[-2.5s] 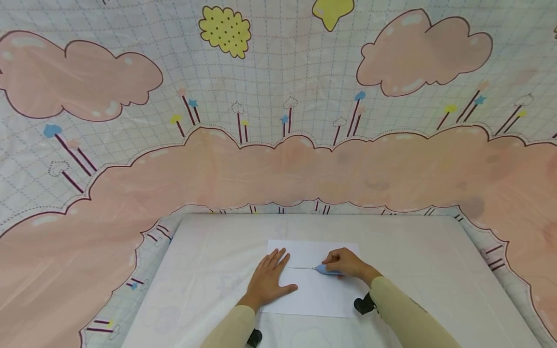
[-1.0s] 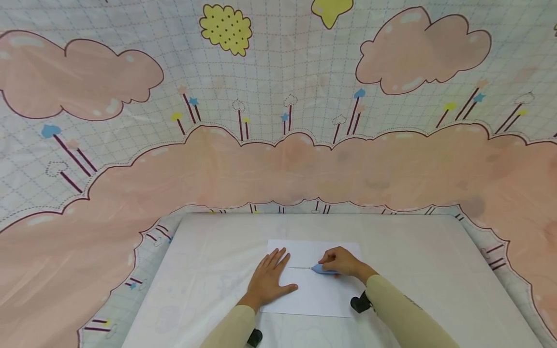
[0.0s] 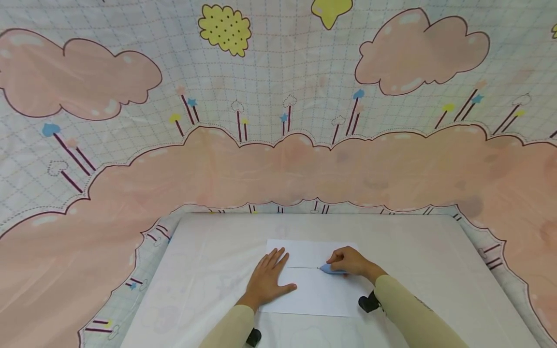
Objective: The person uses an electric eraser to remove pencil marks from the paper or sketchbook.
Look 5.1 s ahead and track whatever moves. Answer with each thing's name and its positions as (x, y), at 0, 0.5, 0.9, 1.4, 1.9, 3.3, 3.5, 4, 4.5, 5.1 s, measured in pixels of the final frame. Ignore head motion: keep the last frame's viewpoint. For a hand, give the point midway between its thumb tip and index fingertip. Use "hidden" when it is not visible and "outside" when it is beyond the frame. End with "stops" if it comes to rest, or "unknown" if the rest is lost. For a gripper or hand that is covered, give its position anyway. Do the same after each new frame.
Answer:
light blue electric eraser: (331, 270) (327, 269) (323, 270) (319, 270) (317, 269) (321, 270) stops
right hand: (323, 267) (320, 267) (317, 268) stops

